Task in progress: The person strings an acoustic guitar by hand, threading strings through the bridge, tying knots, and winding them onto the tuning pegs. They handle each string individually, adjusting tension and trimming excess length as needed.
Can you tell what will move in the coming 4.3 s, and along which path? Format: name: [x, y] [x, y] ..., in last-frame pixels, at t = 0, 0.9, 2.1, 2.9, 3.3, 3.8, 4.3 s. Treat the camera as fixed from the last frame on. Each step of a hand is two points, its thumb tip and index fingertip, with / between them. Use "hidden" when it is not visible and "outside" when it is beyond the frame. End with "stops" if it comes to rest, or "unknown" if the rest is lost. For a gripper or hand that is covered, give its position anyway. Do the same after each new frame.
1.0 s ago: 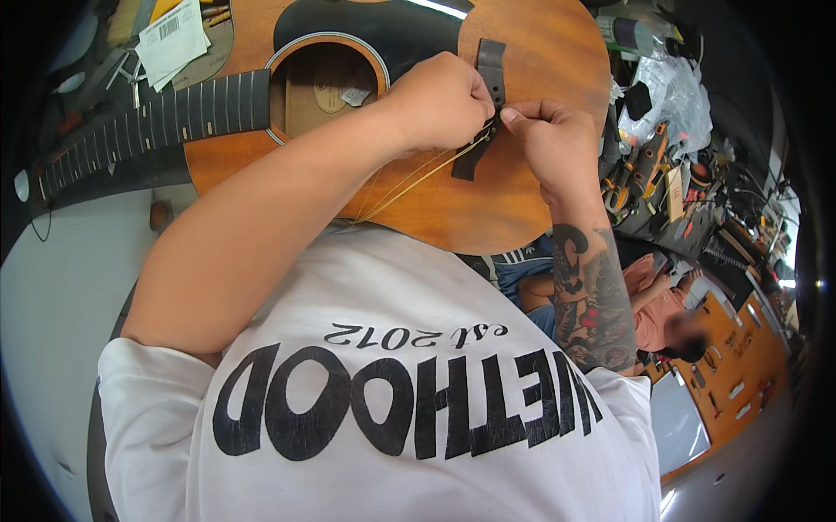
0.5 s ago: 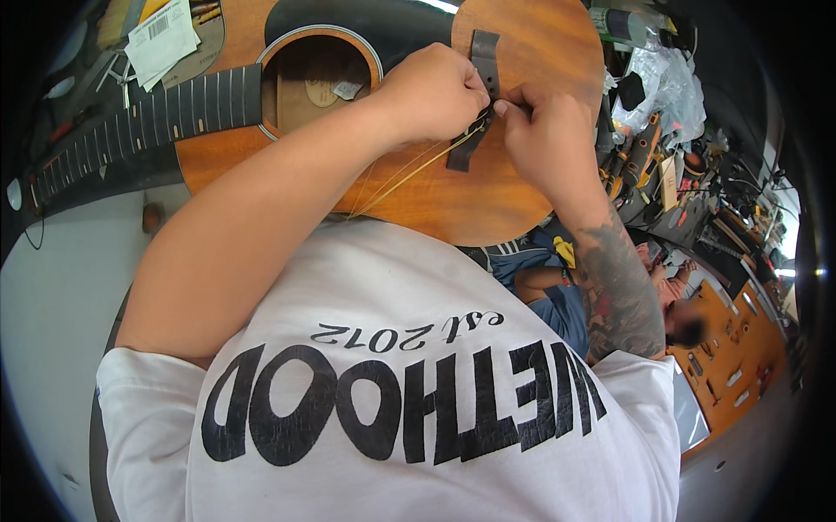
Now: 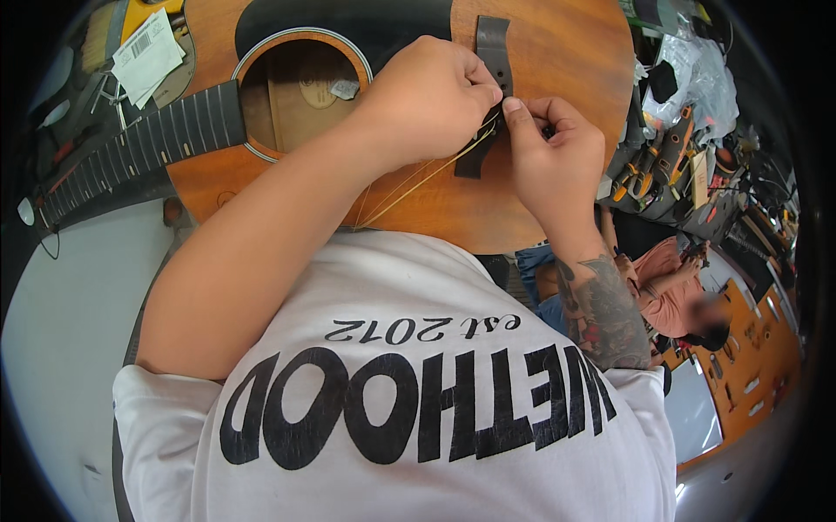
thin bronze guitar string: [364, 201] [366, 207] [366, 195] [373, 192] [382, 178] [381, 154] [389, 113]
left hand: [495, 96]/[481, 99] [494, 94]/[481, 98] [490, 97]/[476, 100] [487, 92]/[479, 96] [490, 90]/[478, 94] [487, 78]/[479, 82] [452, 79]/[431, 89]
right hand: [512, 106]/[517, 116] [513, 119]/[532, 123] [523, 114]/[522, 98] [507, 93]/[523, 110] [506, 92]/[527, 105] [510, 82]/[529, 101] [496, 165]/[498, 165]

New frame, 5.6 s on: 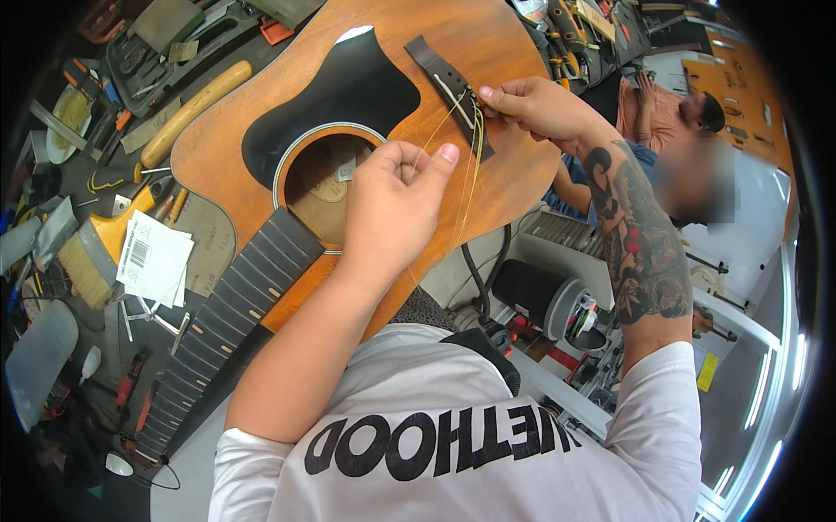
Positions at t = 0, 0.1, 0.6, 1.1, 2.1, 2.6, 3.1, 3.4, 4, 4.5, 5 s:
thin bronze guitar string: [421, 157] [432, 155] [409, 143] [406, 138] [422, 135] [432, 250] [417, 256] [414, 248] [390, 151] [383, 136] [382, 139]
left hand: [454, 147]/[439, 164] [469, 148]/[441, 156] [438, 130]/[424, 137] [434, 116]/[424, 137] [424, 137]/[428, 61] [428, 160]/[440, 137] [450, 115]/[444, 112] [453, 112]/[443, 108] [401, 137]/[390, 148] [396, 127]/[385, 137] [395, 126]/[382, 121]
right hand: [481, 90]/[492, 117] [484, 90]/[492, 110] [493, 151]/[490, 151] [499, 236]/[498, 233] [494, 266]/[495, 267] [468, 247]/[469, 244] [472, 262]/[474, 262] [511, 256]/[509, 257] [551, 118]/[548, 120] [553, 158]/[549, 164] [578, 110]/[571, 114]

